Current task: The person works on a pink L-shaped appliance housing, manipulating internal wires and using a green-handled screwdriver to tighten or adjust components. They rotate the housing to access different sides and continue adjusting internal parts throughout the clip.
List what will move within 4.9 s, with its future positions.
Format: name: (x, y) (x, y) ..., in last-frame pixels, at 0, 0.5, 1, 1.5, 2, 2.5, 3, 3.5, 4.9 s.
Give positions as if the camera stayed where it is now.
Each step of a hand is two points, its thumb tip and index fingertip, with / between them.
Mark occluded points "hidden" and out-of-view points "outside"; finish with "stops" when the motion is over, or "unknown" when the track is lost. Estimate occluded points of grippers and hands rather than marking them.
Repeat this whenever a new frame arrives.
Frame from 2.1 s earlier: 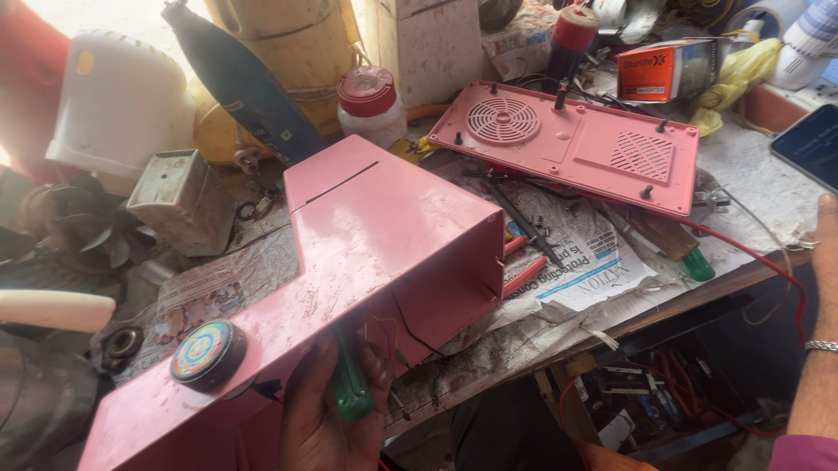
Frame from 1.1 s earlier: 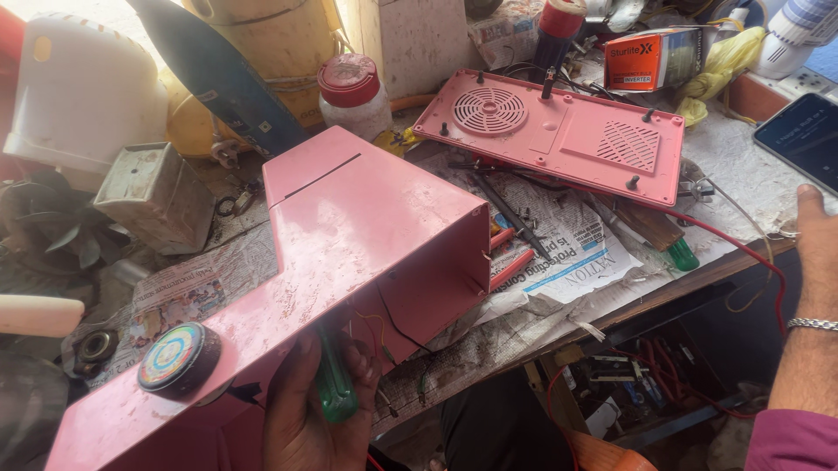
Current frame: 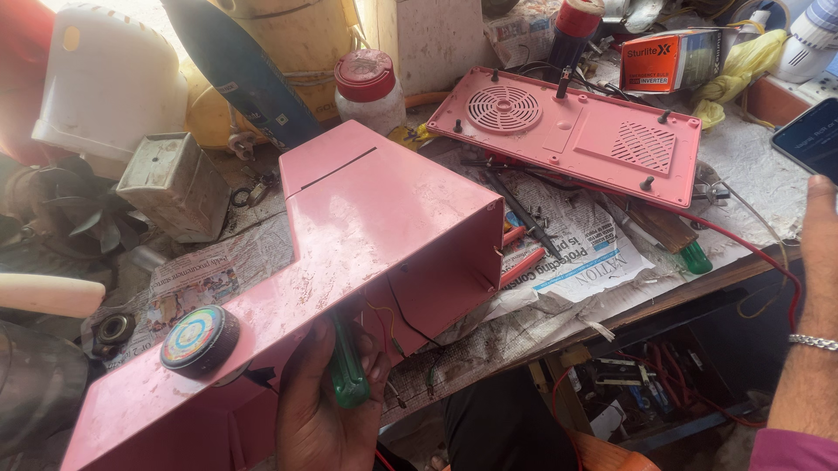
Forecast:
green-handled screwdriver: (346, 358) (339, 361) (340, 361) (340, 360) (336, 361) (336, 362) (333, 363) (331, 364) (367, 343)
left hand: (317, 327)/(342, 317) (311, 330)/(330, 332) (311, 329)/(333, 327) (311, 328)/(332, 331) (307, 328)/(340, 311) (307, 329)/(333, 321) (303, 328)/(343, 303) (302, 328)/(337, 309) (332, 321)/(363, 308)
right hand: (807, 163)/(810, 159) (777, 185)/(833, 173) (801, 172)/outside (785, 176)/outside (784, 176)/outside (788, 177)/outside (792, 177)/outside (784, 174)/outside (452, 434)/(460, 388)

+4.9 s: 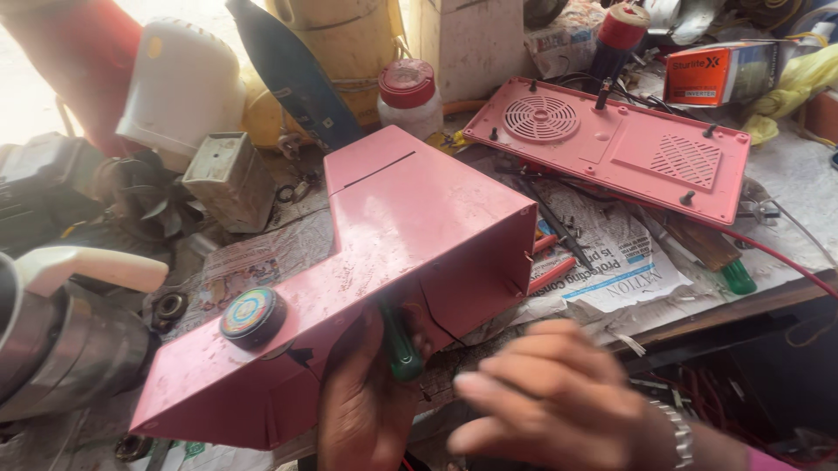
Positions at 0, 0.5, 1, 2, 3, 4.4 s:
pink L-shaped appliance housing: (377, 273) (377, 273) (377, 273) (377, 273) (377, 273) (346, 286)
green-handled screwdriver: (398, 339) (394, 332) (410, 310) (390, 318) (373, 342) (351, 344)
left hand: (367, 315)/(396, 305) (370, 327)/(377, 314) (383, 317)/(404, 316) (368, 319)/(401, 312) (297, 409)/(276, 352) (317, 340)/(303, 168)
right hand: (477, 432)/(489, 386) (413, 391)/(388, 371) (410, 383)/(389, 367) (411, 404)/(384, 380) (364, 397)/(351, 380) (353, 413)/(334, 417)

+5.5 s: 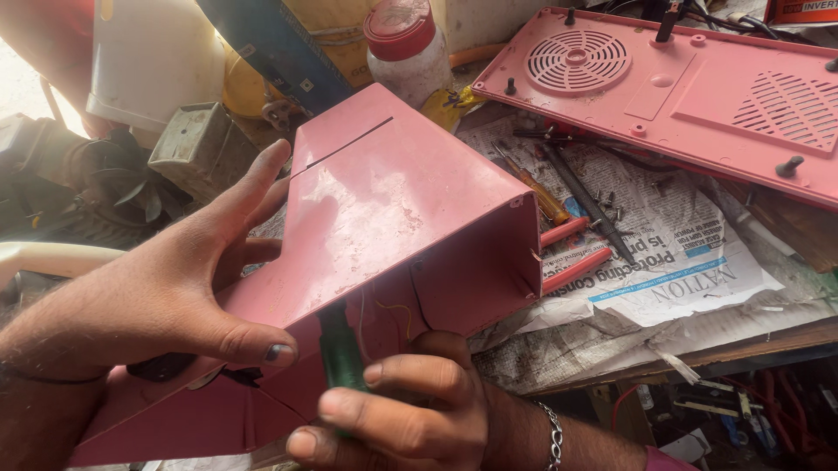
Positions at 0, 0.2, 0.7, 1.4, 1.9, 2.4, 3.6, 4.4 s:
green-handled screwdriver: (340, 353) (327, 362) (334, 369) (324, 361) (317, 363) (331, 354) (476, 271) (475, 258)
left hand: (287, 345)/(274, 146) (282, 347)/(275, 148) (280, 351)/(274, 154) (270, 350)/(267, 158) (268, 349)/(261, 159) (260, 347)/(260, 156) (255, 354)/(273, 150) (256, 352)/(273, 150)
right hand: (324, 442)/(297, 444) (311, 442)/(296, 440) (326, 440)/(300, 439) (341, 428)/(312, 426) (342, 432)/(328, 412) (351, 426)/(331, 413) (486, 403)/(463, 345) (471, 333)/(466, 317)

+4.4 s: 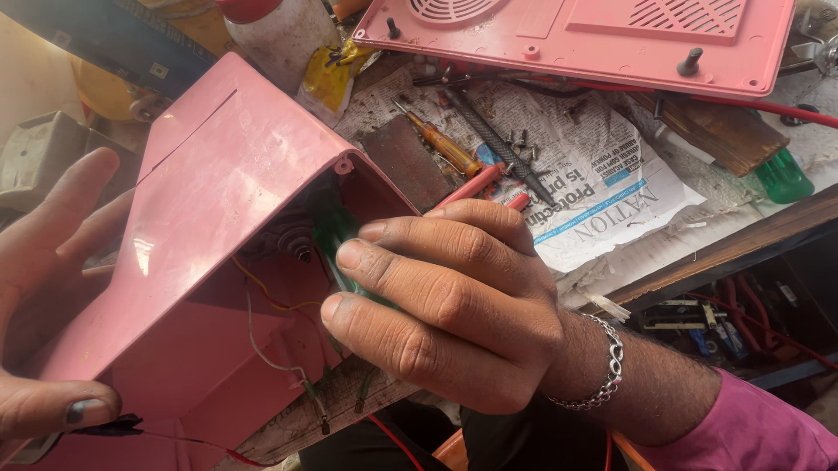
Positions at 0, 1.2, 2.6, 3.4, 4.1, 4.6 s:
pink L-shaped appliance housing: (186, 298) (222, 276) (257, 265) stops
green-handled screwdriver: (335, 239) (352, 237) (430, 207) (427, 205) (407, 221) (430, 225)
left hand: (130, 393)/(107, 156) (281, 260)/(306, 77) (349, 253)/(337, 80) (350, 254)/(334, 81) stops
right hand: (346, 327)/(334, 312) (328, 268)/(353, 207) (423, 239)/(429, 194) (426, 238)/(431, 195) (415, 255)/(414, 208) (416, 247)/(428, 206)

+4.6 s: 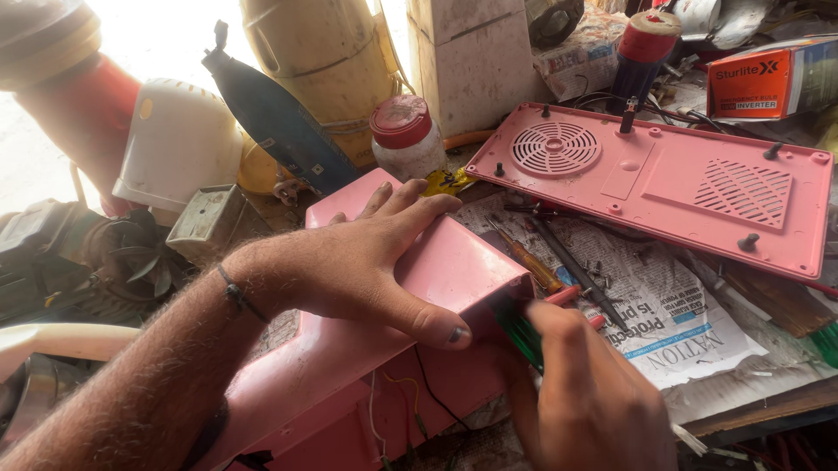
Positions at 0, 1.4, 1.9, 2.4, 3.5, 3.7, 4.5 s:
green-handled screwdriver: (520, 332) (512, 337) (493, 335) (510, 350) (508, 313) (511, 340) (521, 342)
left hand: (444, 345)/(436, 201) (445, 346)/(435, 199) (457, 345)/(429, 173) (448, 355)/(430, 180) (440, 342)/(418, 175) stops
right hand: (503, 349)/(522, 317) (490, 349)/(525, 328) (483, 400)/(494, 394) (500, 398)/(509, 380) (511, 352)/(513, 307) (494, 366)/(496, 323) (501, 364)/(497, 324)

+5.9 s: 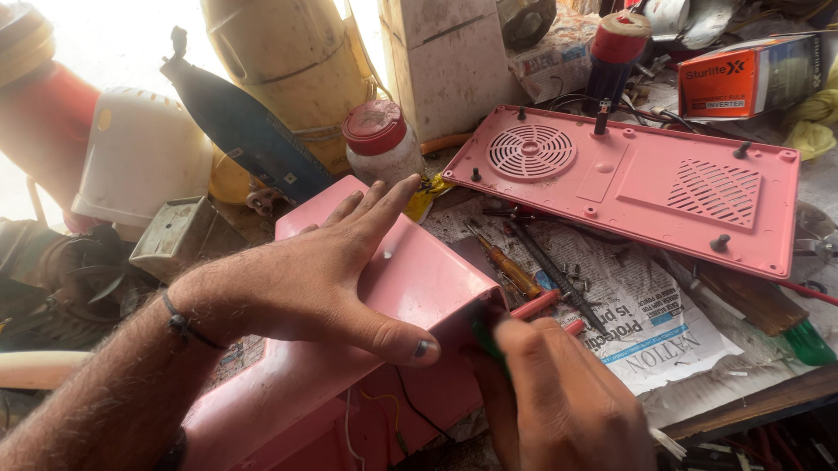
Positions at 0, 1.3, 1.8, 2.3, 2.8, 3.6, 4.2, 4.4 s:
green-handled screwdriver: (487, 335) (485, 336) (501, 347) (491, 348) (498, 348) (483, 344) (472, 341) (514, 349)
right hand: (479, 376)/(491, 326) (477, 365)/(482, 317) (484, 380)/(473, 343) (489, 370)/(494, 313) (492, 382)/(477, 340) (489, 378)/(483, 325) (486, 383)/(474, 327) (481, 380)/(473, 325)

